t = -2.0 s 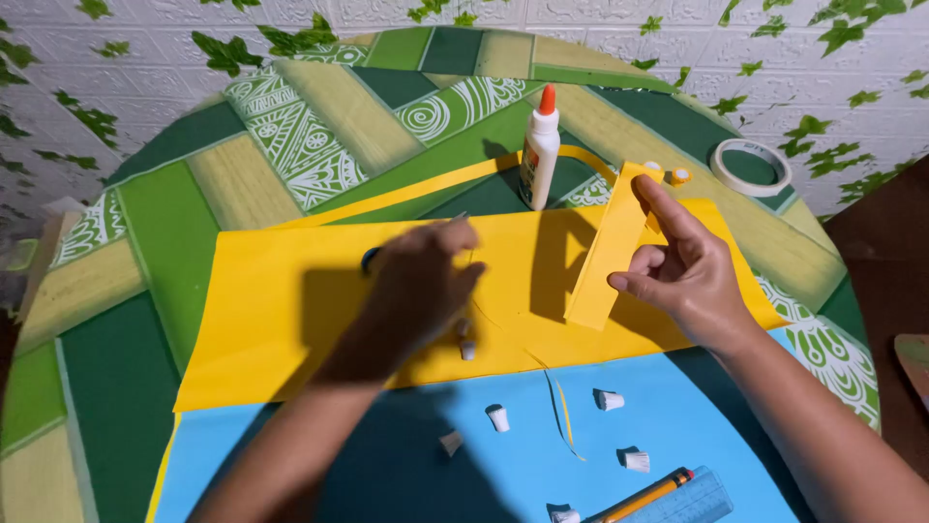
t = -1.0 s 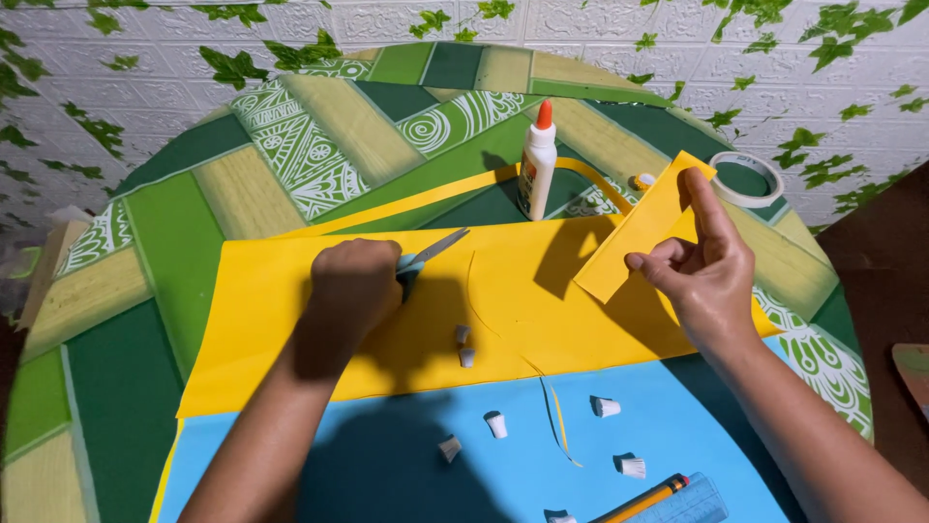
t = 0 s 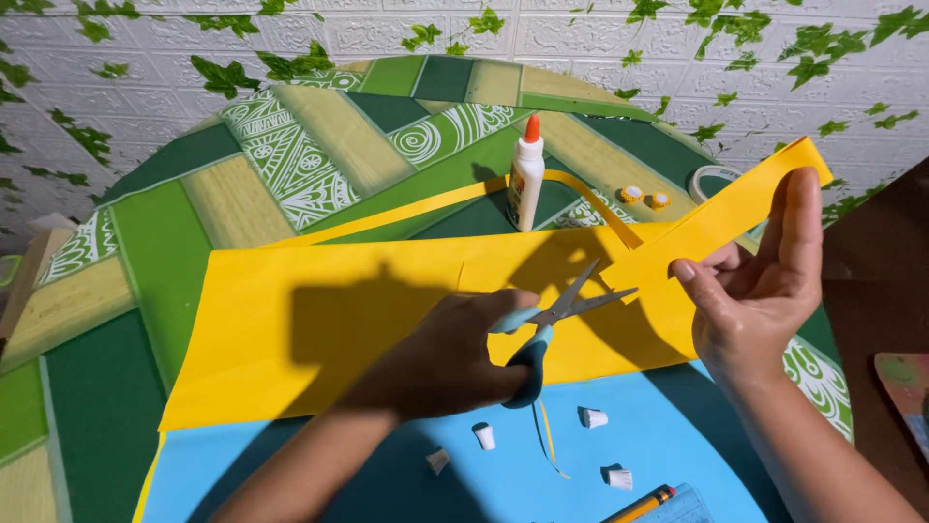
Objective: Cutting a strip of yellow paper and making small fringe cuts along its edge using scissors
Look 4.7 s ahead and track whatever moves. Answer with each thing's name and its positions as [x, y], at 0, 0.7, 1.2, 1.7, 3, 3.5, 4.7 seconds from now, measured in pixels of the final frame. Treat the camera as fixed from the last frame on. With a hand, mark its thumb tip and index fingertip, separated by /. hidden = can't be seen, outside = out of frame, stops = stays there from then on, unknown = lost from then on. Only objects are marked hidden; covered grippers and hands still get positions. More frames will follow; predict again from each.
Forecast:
blue-handled scissors: [546, 321] [555, 315] [558, 314] [558, 312] [573, 311] [572, 315] [559, 316]
wide folded yellow paper strip: [714, 219] [709, 228] [706, 229] [708, 229] [756, 233] [763, 240] [735, 230]
left hand: [521, 372]/[537, 311] [527, 370]/[550, 302] [531, 368]/[555, 302] [529, 367]/[553, 300] [547, 371]/[561, 288] [540, 375]/[567, 298] [537, 360]/[565, 300]
right hand: [681, 263]/[809, 186] [674, 275]/[797, 196] [670, 275]/[793, 194] [671, 274]/[794, 194] [700, 277]/[858, 213] [707, 287]/[868, 226] [689, 277]/[833, 203]

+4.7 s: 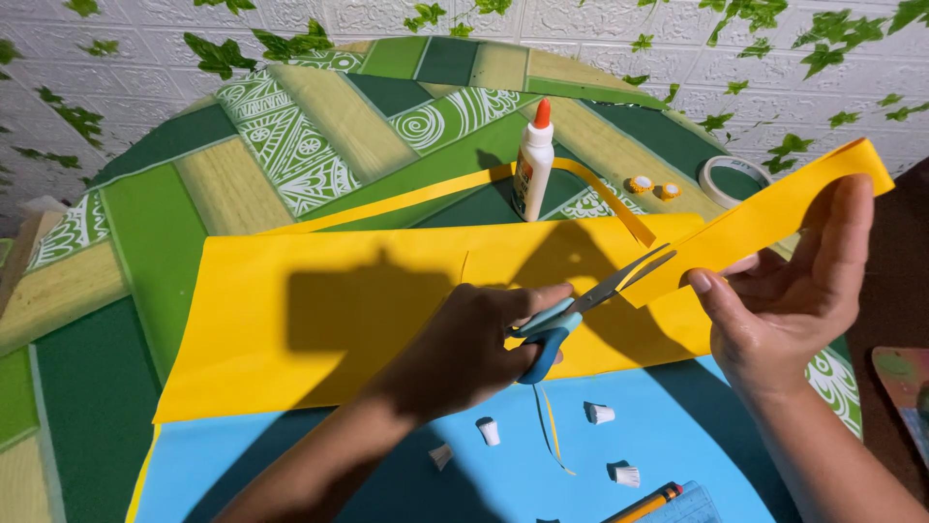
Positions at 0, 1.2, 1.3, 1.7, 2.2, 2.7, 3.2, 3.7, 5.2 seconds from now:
wide folded yellow paper strip: [755, 222] [690, 230] [689, 230] [689, 232] [666, 244] [668, 244] [669, 246] [664, 249] [641, 257]
left hand: [546, 354]/[576, 292] [574, 350]/[574, 298] [576, 350]/[575, 298] [577, 364]/[577, 298] [577, 357]/[569, 288] [577, 351]/[574, 293] [574, 346]/[569, 294] [572, 355]/[558, 319] [572, 348]/[565, 289]
right hand: [704, 271]/[862, 196] [659, 283]/[756, 187] [657, 281]/[757, 186] [656, 284]/[755, 190] [633, 298]/[718, 203] [637, 296]/[723, 206] [635, 293]/[723, 209] [629, 297]/[713, 213] [615, 312]/[682, 219]

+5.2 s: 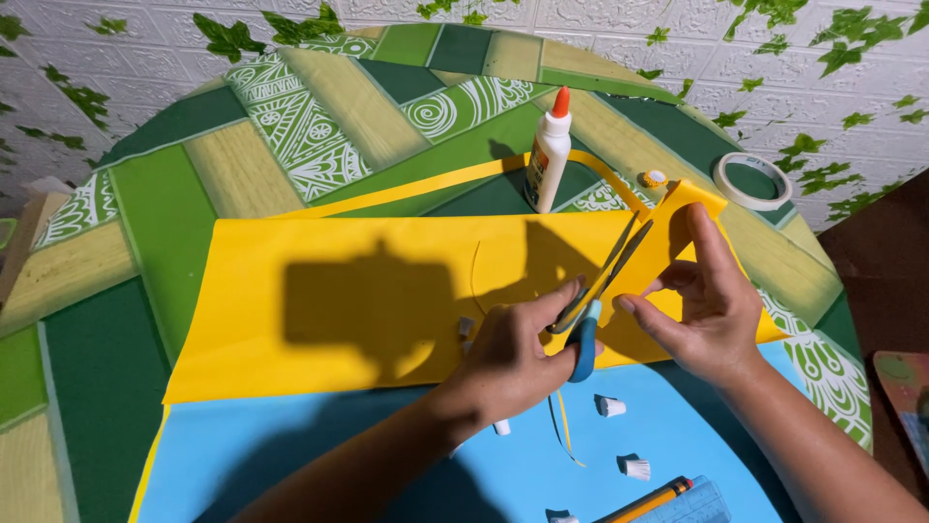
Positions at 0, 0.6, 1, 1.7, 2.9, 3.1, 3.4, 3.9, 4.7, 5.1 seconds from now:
blue-handled scissors: [594, 295] [586, 293] [587, 293] [589, 292] [583, 288] [583, 288] [582, 284] [581, 284] [454, 224] [446, 256]
wide folded yellow paper strip: [656, 251] [645, 257] [636, 263] [632, 260] [616, 270] [615, 270] [614, 270] [613, 270] [643, 276] [637, 270]
left hand: [584, 341]/[577, 282] [582, 336]/[567, 264] [587, 337]/[576, 269] [572, 335]/[574, 270] [578, 330]/[581, 264] [567, 329]/[574, 262] [569, 332]/[584, 260] [586, 322]/[588, 267] [435, 247]/[413, 245] [427, 256]/[422, 256]
right hand: [627, 306]/[700, 214] [622, 304]/[684, 218] [618, 308]/[677, 224] [617, 309]/[671, 220] [601, 318]/[646, 230] [599, 319]/[641, 228] [599, 316]/[640, 226] [595, 316]/[637, 224] [632, 260]/[647, 209] [665, 248]/[669, 202]

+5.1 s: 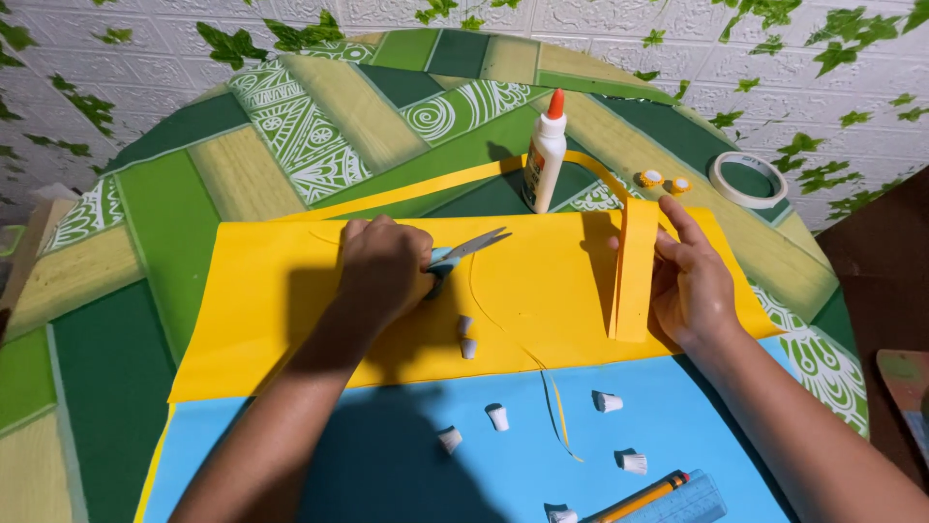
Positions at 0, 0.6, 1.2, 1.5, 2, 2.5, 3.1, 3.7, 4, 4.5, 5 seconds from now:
blue-handled scissors: [443, 257] [401, 260] stops
wide folded yellow paper strip: [634, 270] [597, 286] [570, 308] [562, 322] [552, 302] [559, 276] [566, 274] [555, 275] stops
left hand: [425, 258]/[420, 258] [517, 279]/[527, 228] [526, 305]/[538, 264] [504, 312]/[535, 265] [506, 302]/[514, 289] [532, 268]/[536, 264] [509, 254]/[525, 248] [512, 261]/[528, 259] [506, 259]/[515, 266] [511, 259]/[511, 262] [496, 259]/[495, 269]
right hand: [662, 248]/[665, 202] [620, 276]/[618, 217] [592, 289]/[568, 257] [592, 286]/[566, 259] [604, 301]/[597, 278] [651, 254]/[639, 231] [610, 267]/[613, 262] [574, 276]/[577, 269] [584, 280]/[583, 270] [582, 280]/[578, 270] [588, 286]/[581, 280]

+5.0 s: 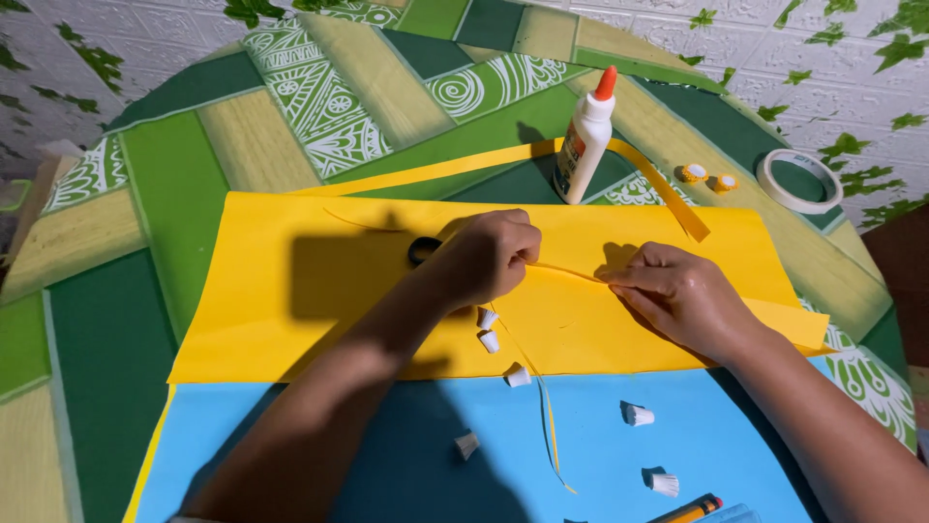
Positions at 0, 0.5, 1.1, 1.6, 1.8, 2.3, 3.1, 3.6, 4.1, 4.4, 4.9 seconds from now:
right hand: [617, 289]/[610, 281] [622, 291]/[611, 283] [631, 301]/[605, 281] [631, 301]/[604, 282] [630, 302]/[603, 284] [627, 302]/[604, 286] [626, 304]/[604, 287] [635, 304]/[606, 286] stops

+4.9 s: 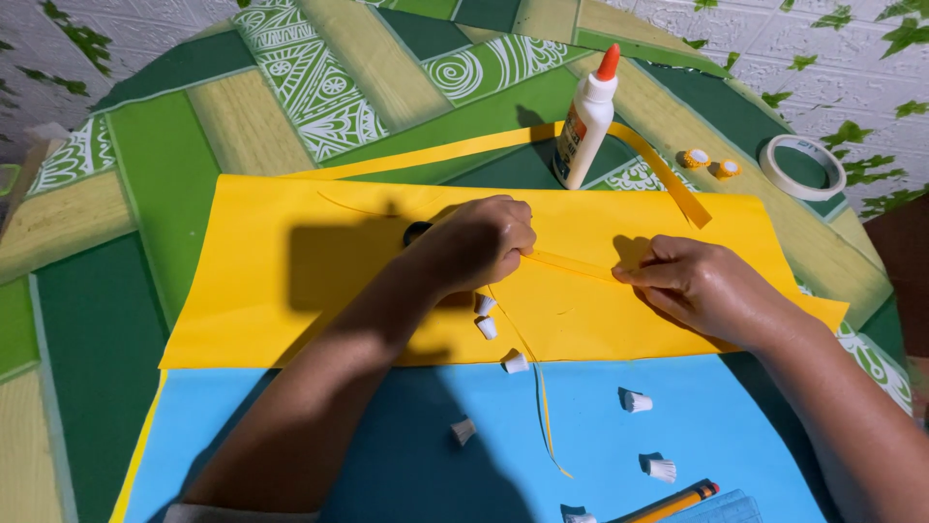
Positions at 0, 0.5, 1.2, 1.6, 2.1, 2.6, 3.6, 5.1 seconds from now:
left hand: [507, 245]/[510, 257] [508, 243]/[511, 255] [503, 248]/[504, 257] [503, 247]/[503, 258] [503, 247]/[502, 256] [504, 248]/[504, 256] [497, 244]/[505, 256] [555, 288]/[557, 269]

